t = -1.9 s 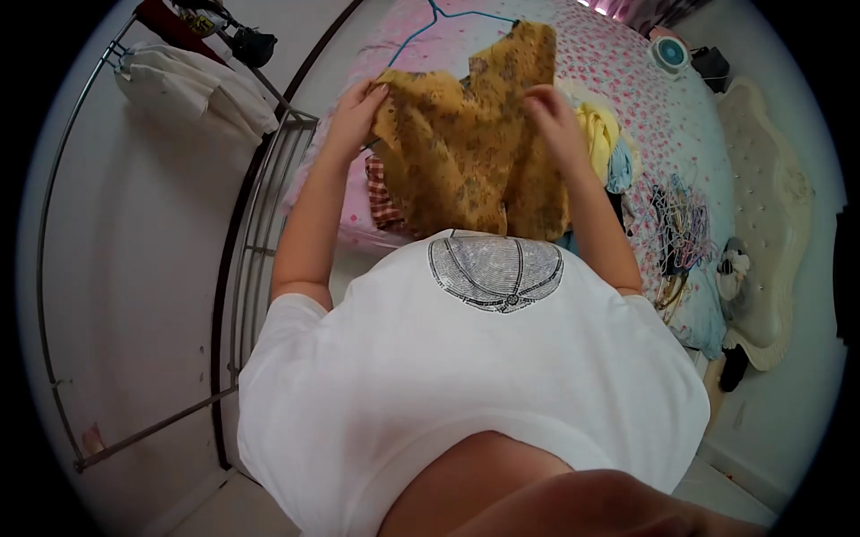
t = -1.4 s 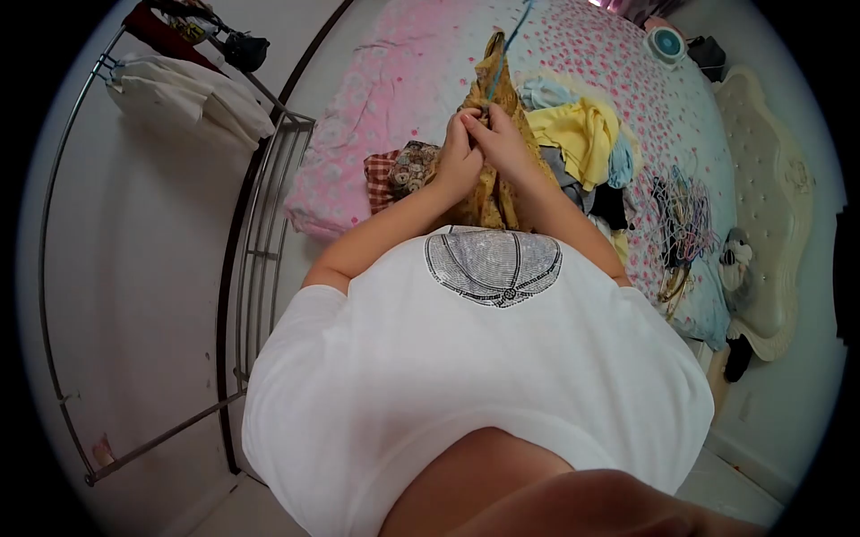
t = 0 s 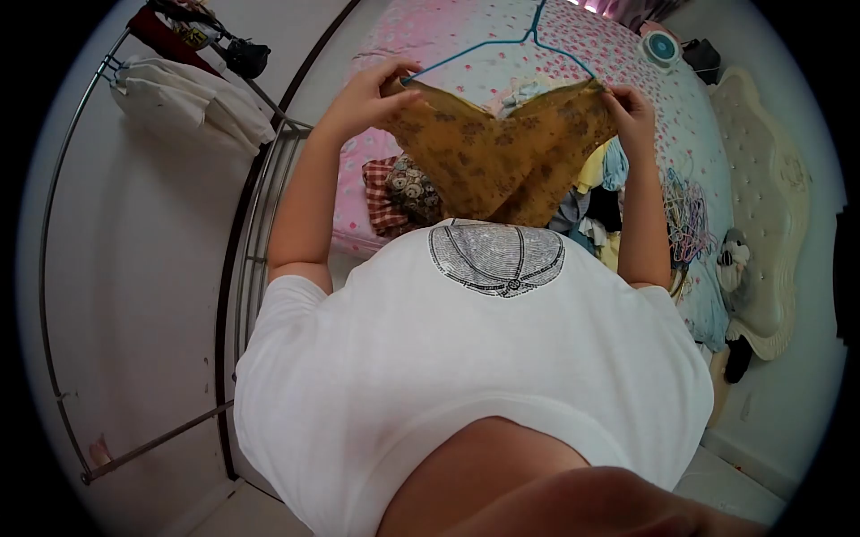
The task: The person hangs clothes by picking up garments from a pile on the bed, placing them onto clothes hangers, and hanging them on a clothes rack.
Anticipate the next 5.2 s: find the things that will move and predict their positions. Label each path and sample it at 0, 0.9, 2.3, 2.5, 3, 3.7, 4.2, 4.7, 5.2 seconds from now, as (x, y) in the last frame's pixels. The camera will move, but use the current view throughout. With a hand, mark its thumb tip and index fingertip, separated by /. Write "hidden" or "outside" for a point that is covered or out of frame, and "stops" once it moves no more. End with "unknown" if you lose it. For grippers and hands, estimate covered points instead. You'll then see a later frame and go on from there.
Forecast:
mustard floral top: (494, 161) (493, 151) (511, 187) (513, 183) (514, 183) (510, 195) (509, 195) (506, 200) (502, 202)
teal blue hanger: (529, 40) (454, 30) (574, 104) (597, 101) (583, 107) (533, 118) (515, 107) (513, 116) (504, 121)
left hand: (415, 91)/(417, 72) (383, 85)/(383, 80) (435, 115)/(428, 96) (438, 142)/(441, 130) (420, 116)/(410, 95) (448, 133)/(442, 134) (431, 125)/(429, 125) (442, 130)/(438, 131) (437, 132)/(433, 136)
right hand: (603, 94)/(603, 90) (563, 171)/(565, 163) (607, 146)/(606, 144) (621, 146)/(620, 145) (615, 151)/(617, 148) (582, 154)/(586, 147) (609, 171)/(606, 165) (609, 175)/(605, 170) (599, 179)/(603, 162)

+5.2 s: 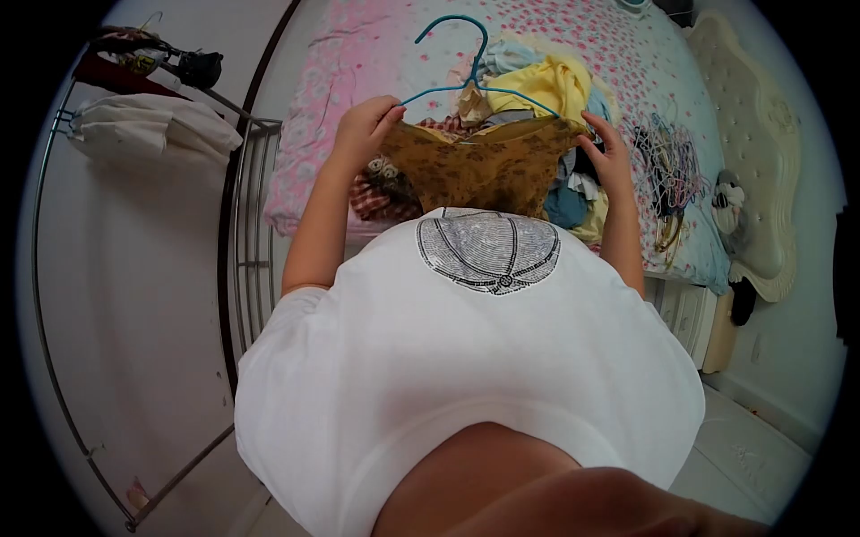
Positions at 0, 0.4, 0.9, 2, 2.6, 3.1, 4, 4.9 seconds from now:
mustard floral top: (481, 172) (480, 175) (477, 178) (353, 246) (269, 279) (250, 276) (196, 194) (143, 152)
teal blue hanger: (472, 86) (473, 89) (457, 96) (235, 253) (169, 295) (151, 282) (104, 197) (72, 141)
left hand: (400, 109)/(397, 113) (396, 116)/(391, 118) (389, 127)/(384, 122) (235, 344)/(233, 344) (177, 375)/(175, 376) (156, 350)/(156, 352) (106, 221)/(92, 228) (87, 180)/(81, 175)
right hand: (582, 134)/(584, 116) (562, 133)/(565, 132) (553, 136)/(557, 134) (300, 191)/(303, 189) (202, 248)/(203, 243) (177, 242)/(179, 240) (125, 170)/(127, 169) (88, 148)/(88, 145)

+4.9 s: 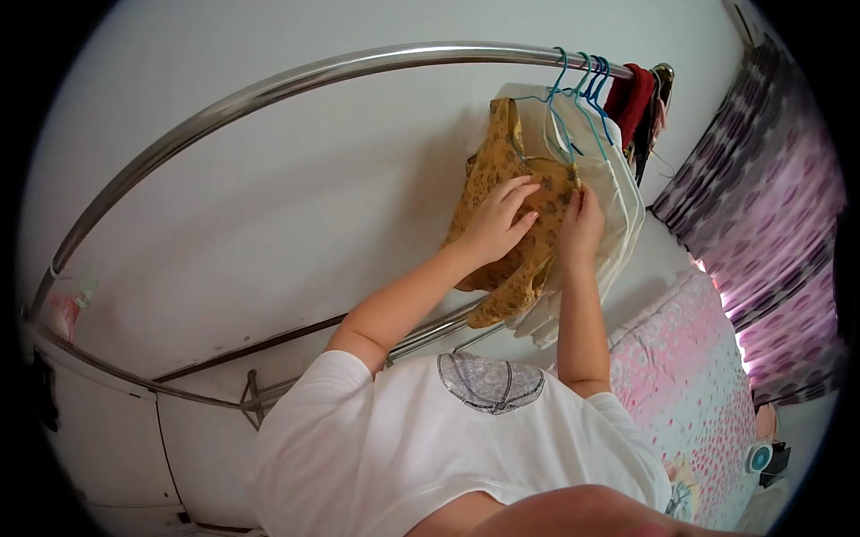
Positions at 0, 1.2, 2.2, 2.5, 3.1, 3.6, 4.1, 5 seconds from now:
mustard floral top: (508, 222) (550, 315) stops
dark bear-patterned garment: (594, 523) (594, 523) (594, 523) (594, 523) (603, 521) (624, 521) outside (648, 533)
left hand: (534, 215)/(535, 188) (566, 337)/(582, 307) outside/(605, 531) (577, 529)/(600, 519) (578, 517)/(591, 502) (606, 520)/(624, 494) (659, 523)/(663, 520) (663, 491)/(669, 484)
right hand: (578, 193)/(577, 184) (579, 329)/(612, 314) outside outside (576, 530)/(597, 522) (633, 532)/(638, 525) outside outside

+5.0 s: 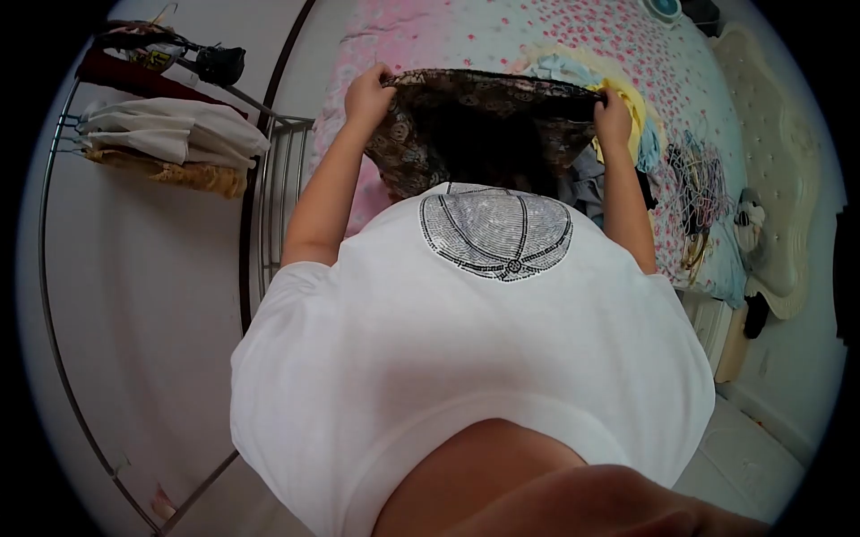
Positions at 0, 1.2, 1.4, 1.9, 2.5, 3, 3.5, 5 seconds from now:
dark bear-patterned garment: (484, 128) (501, 122) (515, 123) (495, 126) (523, 119) (499, 145) (513, 141) (488, 156)
left hand: (392, 87)/(388, 77) (475, 129)/(477, 99) (458, 127)/(467, 107) (483, 88)/(490, 62) (462, 111)/(476, 94) (484, 111)/(485, 94) (431, 134)/(437, 123) (478, 119)/(491, 101)
right hand: (599, 98)/(600, 89) (515, 93)/(514, 78) (550, 82)/(554, 66) (509, 98)/(504, 70) (571, 85)/(579, 77) (507, 113)/(503, 95) (574, 108)/(571, 93) (488, 129)/(491, 102)

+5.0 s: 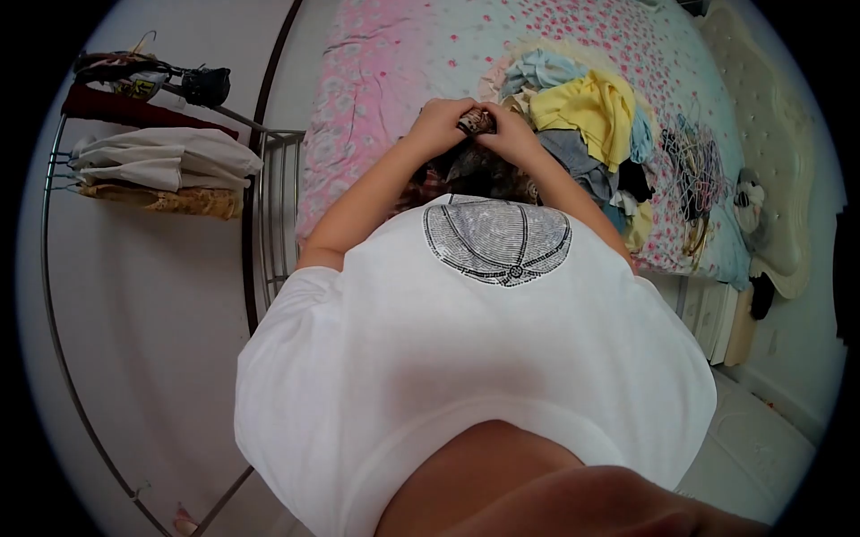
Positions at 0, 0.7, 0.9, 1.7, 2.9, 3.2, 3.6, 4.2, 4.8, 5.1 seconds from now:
dark bear-patterned garment: (477, 164) (532, 179) (546, 183) (556, 189) (607, 197) (618, 197) (627, 193) stops
bunch of pastel hangers: (696, 166) (696, 166) (696, 166) (696, 166) (696, 166) (696, 166) (696, 166) (698, 155) (694, 145) (692, 149)
left hand: (464, 127)/(476, 107) (474, 149)/(468, 129) (461, 158)/(459, 149) (434, 142)/(444, 138) (585, 137)/(572, 123) (642, 159)/(636, 135) (655, 159)/(655, 137) (643, 150)/(641, 130) stops
right hand: (475, 136)/(476, 108) (600, 156)/(603, 144) (620, 154)/(622, 143) (665, 174)/(669, 162) (683, 165)/(683, 164) (672, 190)/(676, 179) (678, 209)/(683, 204) (684, 193)/(700, 193) (670, 184)/(681, 178) (665, 184)/(670, 176)

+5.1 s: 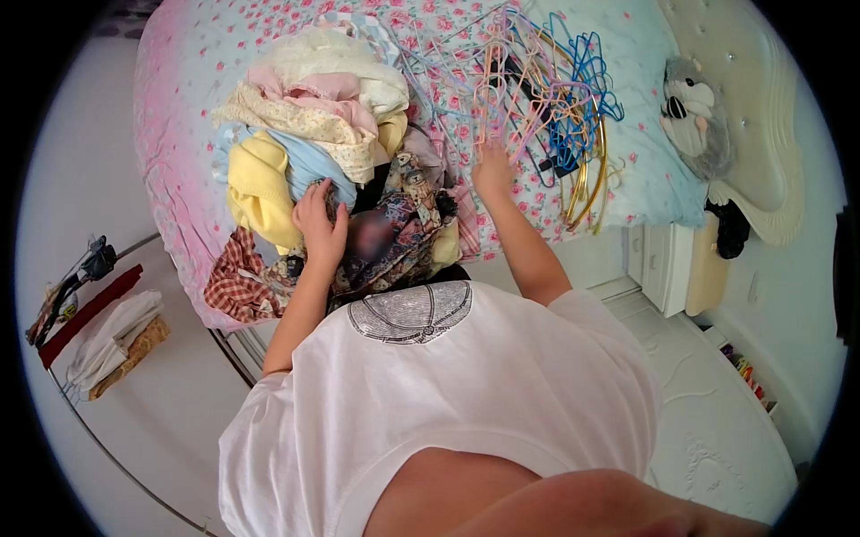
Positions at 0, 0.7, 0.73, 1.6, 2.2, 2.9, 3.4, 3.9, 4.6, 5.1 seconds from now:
bunch of blue hangers: (580, 97) (580, 93) (581, 94) (599, 60) (564, 69) (561, 131) (567, 116) (585, 90) (596, 46) (484, 70)
left hand: (342, 206)/(326, 181) (340, 205)/(328, 179) (341, 205)/(329, 179) (343, 207)/(329, 181) (342, 214)/(327, 190) (342, 222)/(329, 199) (344, 219)/(331, 195) (342, 218)/(329, 195) (333, 221)/(319, 199) (338, 225)/(324, 202)
right hand: (481, 166)/(491, 146) (555, 133)/(583, 154) (554, 134)/(581, 153) (574, 126)/(607, 132) (537, 149)/(566, 132) (547, 189)/(566, 204) (562, 151)/(557, 152) (574, 137)/(578, 118) (580, 124)/(594, 103) (474, 160)/(491, 128)

